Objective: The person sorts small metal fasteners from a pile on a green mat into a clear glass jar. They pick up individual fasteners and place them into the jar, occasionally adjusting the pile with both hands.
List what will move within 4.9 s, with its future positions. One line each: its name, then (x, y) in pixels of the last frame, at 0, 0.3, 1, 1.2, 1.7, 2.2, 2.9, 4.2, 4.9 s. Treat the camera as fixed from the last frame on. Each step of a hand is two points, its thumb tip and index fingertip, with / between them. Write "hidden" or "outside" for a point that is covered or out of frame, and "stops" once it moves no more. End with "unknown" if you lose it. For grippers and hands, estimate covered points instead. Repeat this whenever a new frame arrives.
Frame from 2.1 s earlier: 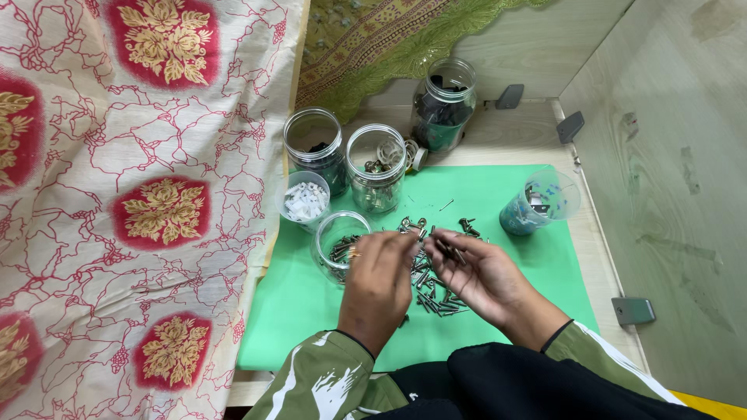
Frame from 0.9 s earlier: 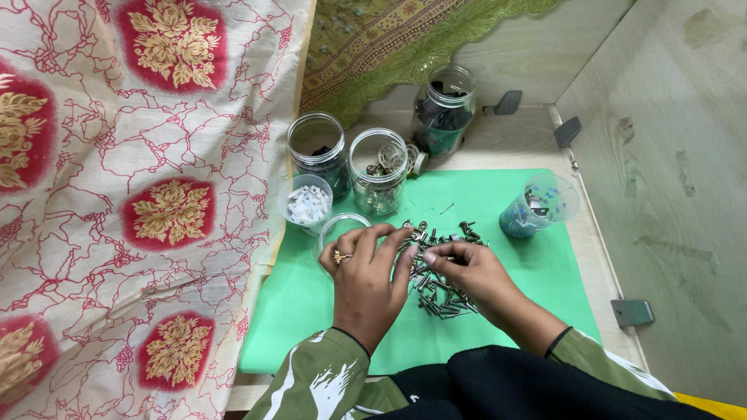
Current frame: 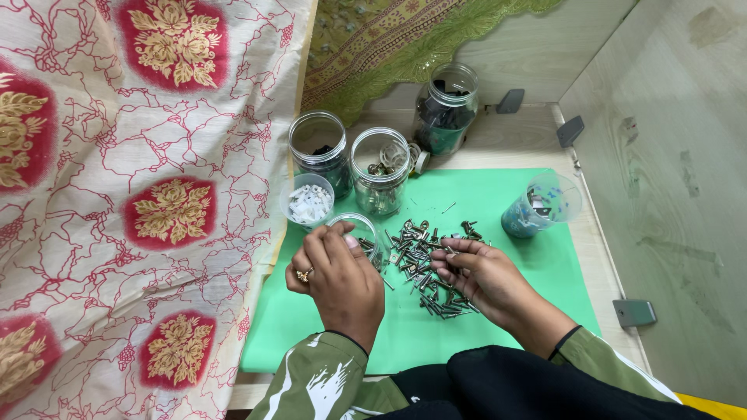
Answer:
small bunch of metal screws: (453, 259) (444, 254) (439, 261) (438, 263) (454, 270) (453, 270) (447, 270) (445, 251) (443, 255)
left hand: (354, 244)/(346, 226) (374, 243)/(376, 222) (426, 270)/(439, 243) (424, 263)/(434, 250) (356, 244)/(357, 221) (357, 247)/(356, 237) (374, 251)/(379, 239) (365, 238)/(369, 220) (396, 239)/(389, 223)
right hand: (453, 255)/(443, 244) (451, 248)/(439, 242) (442, 262)/(428, 238) (440, 262)/(428, 236) (447, 260)/(438, 248) (458, 282)/(440, 255) (451, 277)/(438, 261) (451, 247)/(440, 238) (434, 265)/(424, 239)

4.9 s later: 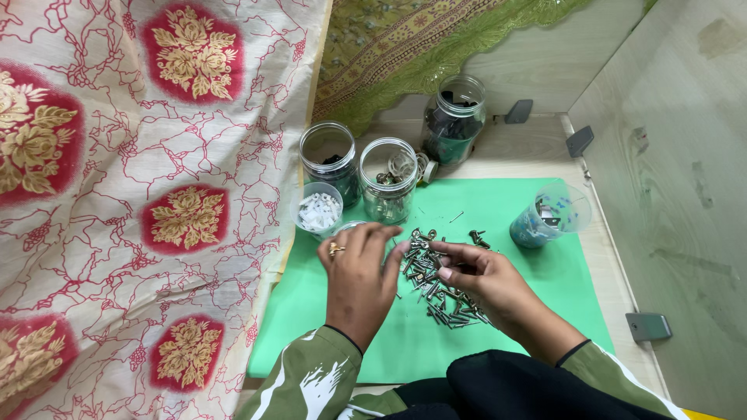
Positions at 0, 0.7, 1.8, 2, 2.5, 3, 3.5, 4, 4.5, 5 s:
left hand: (404, 247)/(397, 231) (370, 250)/(375, 226) (408, 273)/(424, 260) (411, 274)/(426, 261) (412, 276)/(429, 262) (435, 295)/(447, 265) (388, 268)/(395, 245) (386, 262)/(392, 239) (399, 270)/(406, 248) (425, 293)/(435, 280)
right hand: (442, 273)/(431, 247) (455, 280)/(469, 242) (455, 249)/(459, 242) (437, 249)/(444, 236) (437, 252)/(453, 247) (451, 273)/(435, 279) (443, 275)/(443, 276) (447, 256)/(448, 247) (454, 252)/(463, 241) (442, 284)/(437, 257)

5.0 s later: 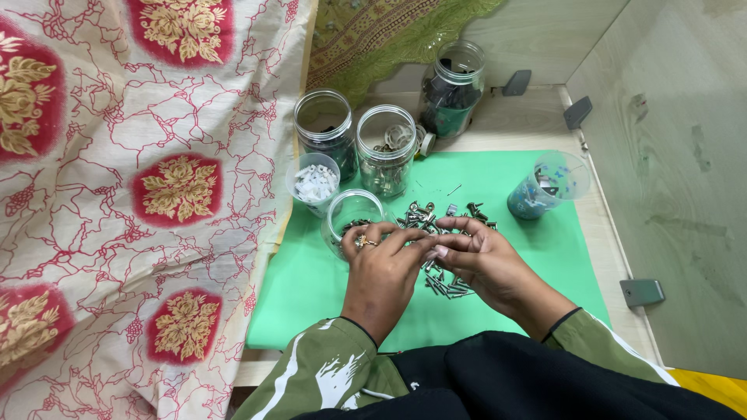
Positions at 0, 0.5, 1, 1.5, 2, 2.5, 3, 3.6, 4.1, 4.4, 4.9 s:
few dark metal fasteners: hidden hidden hidden hidden hidden hidden (429, 221) (416, 228) (381, 221) (356, 216) (360, 219)
left hand: (426, 255)/(435, 242) (384, 221)/(385, 204) (376, 222)/(375, 201) (372, 228)/(372, 203) (366, 232)/(364, 209) (371, 234)/(369, 210) (374, 237)/(374, 214) (408, 242)/(409, 219) (385, 230)/(384, 214) (361, 220)/(354, 211) (367, 219)/(360, 210)
right hand: (442, 248)/(437, 223) (448, 225)/(450, 224) (425, 228)/(443, 220) (438, 214)/(437, 210) (424, 223)/(430, 217) (430, 222)/(430, 217) (427, 220)/(433, 218) (425, 223)/(411, 231) (431, 234)/(419, 227) (437, 234)/(426, 224) (442, 238)/(432, 229)

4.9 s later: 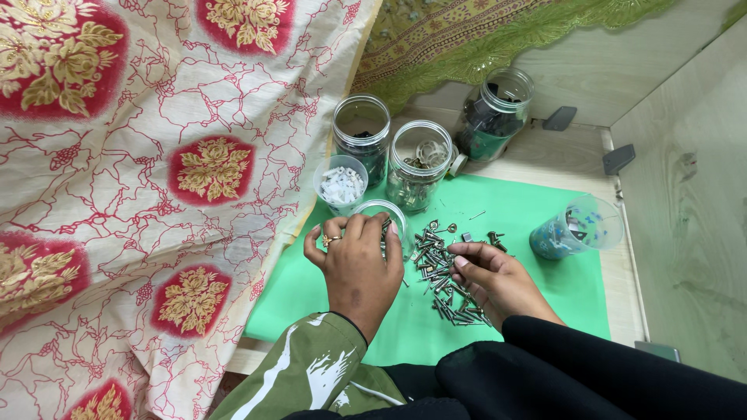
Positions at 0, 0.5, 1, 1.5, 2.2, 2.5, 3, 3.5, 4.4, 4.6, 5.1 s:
left hand: (392, 231)/(387, 220) (406, 237)/(403, 218) (445, 270)/(446, 260) (436, 270)/(440, 256) (384, 235)/(384, 221) (395, 239)/(397, 225) (400, 247)/(402, 232) (401, 250)/(406, 232) (412, 259)/(419, 238) (411, 258)/(420, 240) (417, 260)/(427, 244)
right hand: (461, 262)/(451, 250) (458, 267)/(450, 249) (455, 270)/(448, 248) (460, 264)/(452, 252) (466, 298)/(510, 268) (472, 292)/(498, 275) (483, 290)/(495, 275) (475, 294)/(498, 294) (484, 280)/(496, 279) (482, 280)/(491, 278) (475, 271)/(481, 268)

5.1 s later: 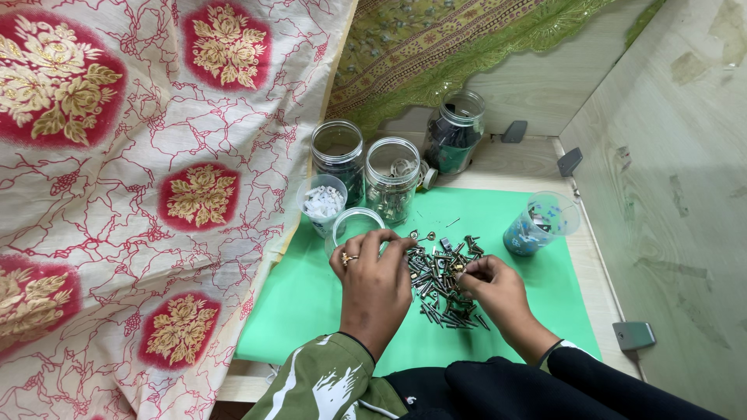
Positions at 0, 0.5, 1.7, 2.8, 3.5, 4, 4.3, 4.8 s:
left hand: (404, 260)/(411, 244) (435, 288)/(442, 256) (385, 255)/(381, 230) (431, 279)/(440, 271) (421, 286)/(431, 277) (422, 289)/(430, 280) (422, 291)/(430, 282) (423, 281)/(432, 271)
right hand: (460, 274)/(465, 271) (448, 264)/(435, 256) (451, 330)/(488, 281) (481, 263)/(467, 235) (469, 244)/(463, 221) (471, 251)/(471, 249) (471, 254)/(474, 250) (489, 246)/(478, 242)

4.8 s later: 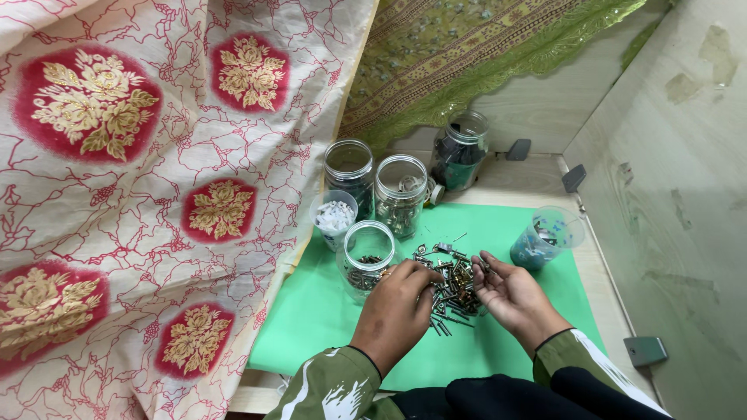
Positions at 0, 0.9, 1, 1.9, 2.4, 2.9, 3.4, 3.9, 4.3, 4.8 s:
pile of metal fasteners: (453, 286) (453, 286) (453, 286) (453, 286) (453, 286) (453, 286) (453, 286) (464, 274) (465, 272) (459, 269)
handful of small metal fasteners: (486, 273) (457, 289) (457, 288) (456, 286) (450, 280) (442, 273) (432, 273) hidden hidden hidden
left hand: (430, 290)/(438, 281) (461, 304)/(457, 281) (452, 297)/(455, 282) (380, 255)/(379, 245) (447, 289)/(449, 270) (437, 281)/(440, 262) (428, 281)/(424, 267) (412, 272)/(403, 273) (425, 260)/(416, 251) (383, 244)/(377, 239)
right hand: (493, 260)/(482, 256) (464, 282)/(450, 269) (468, 288)/(455, 277) (463, 278)/(453, 279) (452, 284)/(444, 271) (454, 276)/(440, 271) (452, 278)/(443, 270) (419, 306)/(413, 265) (422, 298)/(418, 277) (430, 296)/(429, 287)

